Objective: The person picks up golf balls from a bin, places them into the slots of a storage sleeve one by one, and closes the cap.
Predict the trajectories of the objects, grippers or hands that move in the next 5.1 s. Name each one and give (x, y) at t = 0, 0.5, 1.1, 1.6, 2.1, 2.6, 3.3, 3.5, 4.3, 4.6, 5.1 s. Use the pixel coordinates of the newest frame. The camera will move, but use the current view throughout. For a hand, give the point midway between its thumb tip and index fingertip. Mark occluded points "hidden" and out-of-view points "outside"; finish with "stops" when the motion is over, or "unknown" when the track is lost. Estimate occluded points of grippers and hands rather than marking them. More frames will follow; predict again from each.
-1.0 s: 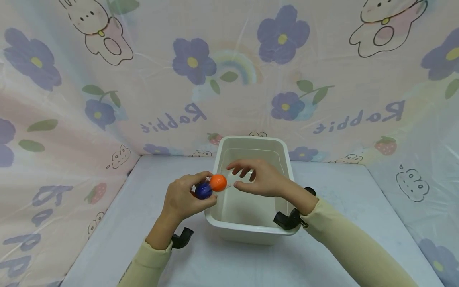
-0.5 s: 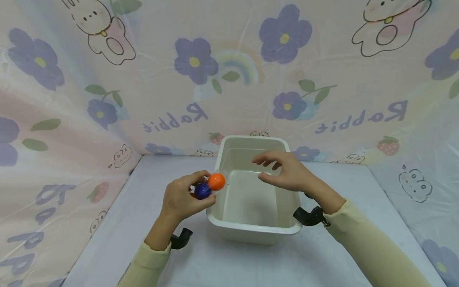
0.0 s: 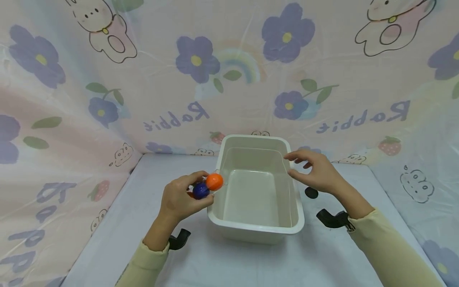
round black cap: (311, 192) (311, 192) (311, 192) (311, 192) (311, 192) (312, 192) (318, 179) (317, 177) (308, 172) (300, 171) (289, 168)
right hand: (290, 166) (308, 173) (314, 186) (313, 193) (313, 194) (315, 193) (320, 179) (318, 176) (308, 172) (300, 170) (288, 169)

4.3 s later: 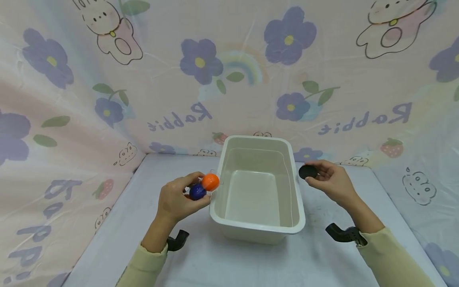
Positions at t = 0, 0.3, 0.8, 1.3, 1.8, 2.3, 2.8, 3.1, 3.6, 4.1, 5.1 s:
clear sleeve of colored golf balls: (201, 189) (201, 189) (202, 189) (207, 190) (212, 189) (219, 190) (222, 192) (222, 193) (223, 193) (223, 196) (227, 197)
round black cap: (308, 171) (301, 170) (290, 167) (276, 171) (260, 175) (249, 179) (245, 185) (245, 185) (245, 186) (245, 190) (248, 193)
left hand: (207, 187) (207, 187) (208, 187) (214, 188) (220, 191) (227, 192) (230, 194) (230, 194) (231, 194) (235, 196) (240, 196)
right hand: (309, 173) (301, 170) (289, 169) (278, 173) (262, 178) (249, 183) (244, 187) (244, 188) (244, 190) (244, 193) (248, 196)

